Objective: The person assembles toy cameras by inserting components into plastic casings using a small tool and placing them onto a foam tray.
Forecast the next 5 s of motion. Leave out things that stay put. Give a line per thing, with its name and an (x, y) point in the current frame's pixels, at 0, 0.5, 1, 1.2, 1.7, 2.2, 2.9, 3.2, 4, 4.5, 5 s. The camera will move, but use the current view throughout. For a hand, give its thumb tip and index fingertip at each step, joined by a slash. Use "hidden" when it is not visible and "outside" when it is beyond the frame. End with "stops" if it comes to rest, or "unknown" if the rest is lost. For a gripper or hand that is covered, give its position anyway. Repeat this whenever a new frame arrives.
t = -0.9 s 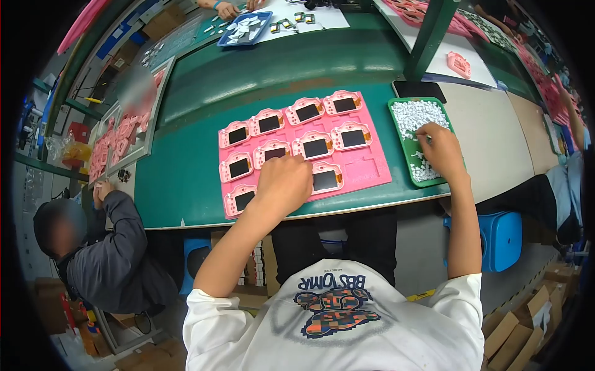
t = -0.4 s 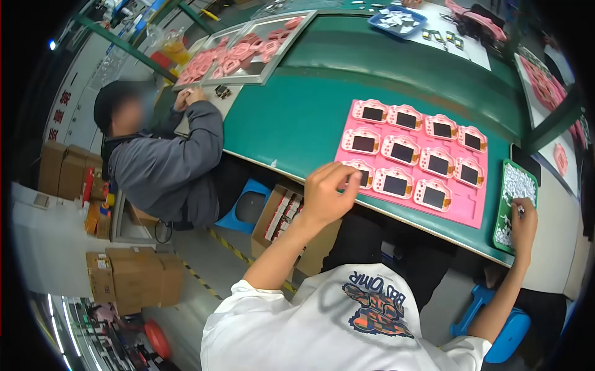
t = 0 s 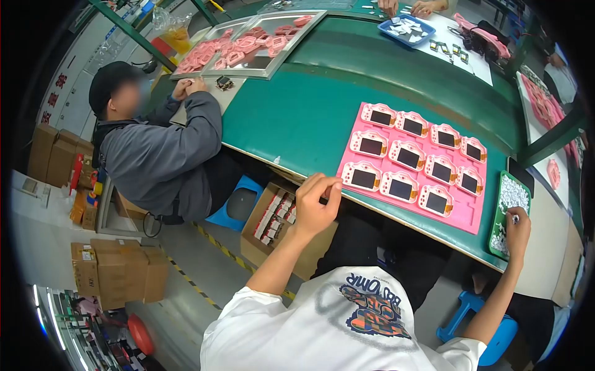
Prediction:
pink toy camera casing with screen: hidden hidden hidden (255, 89) (259, 86) (423, 155) (472, 217) (453, 237) (444, 278) (433, 265) (472, 214)
small thin metal tool: (515, 219) (515, 218) (515, 218) (515, 220) (519, 231) (487, 233) (472, 253) (464, 276) (479, 283) (488, 288) (518, 239)
left hand: (338, 185)/(340, 185) (342, 209)/(344, 209) (302, 165)/(299, 156) (285, 135)/(271, 125) (270, 95)/(262, 93) (384, 165)/(388, 165) (429, 222)/(443, 219) (448, 251)/(458, 207) (454, 283)/(469, 275) (439, 274)/(454, 265) (463, 204)/(453, 202)
right hand: (510, 217)/(510, 214) (511, 216)/(511, 214) (511, 218)/(511, 215) (510, 218)/(511, 215) (514, 224)/(515, 221) (472, 209)/(476, 205) (471, 230)/(474, 224) (463, 243)/(468, 238) (531, 351)/(505, 341) (530, 344)/(510, 330) (516, 235)/(515, 232)

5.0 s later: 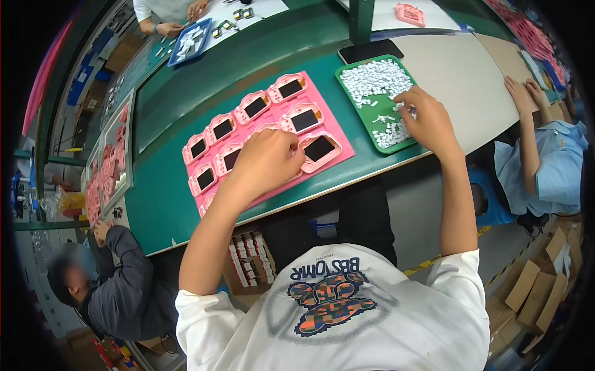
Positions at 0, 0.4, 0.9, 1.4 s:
small thin metal tool: (412, 111) (390, 118) hidden hidden
left hand: (293, 154)/(286, 161) (299, 147)/(287, 153) (320, 263)/(292, 268) (375, 222)/(367, 225)
right hand: (404, 111)/(401, 108) (392, 120)/(386, 115) (436, 179)/(432, 173) (427, 232)/(430, 230)

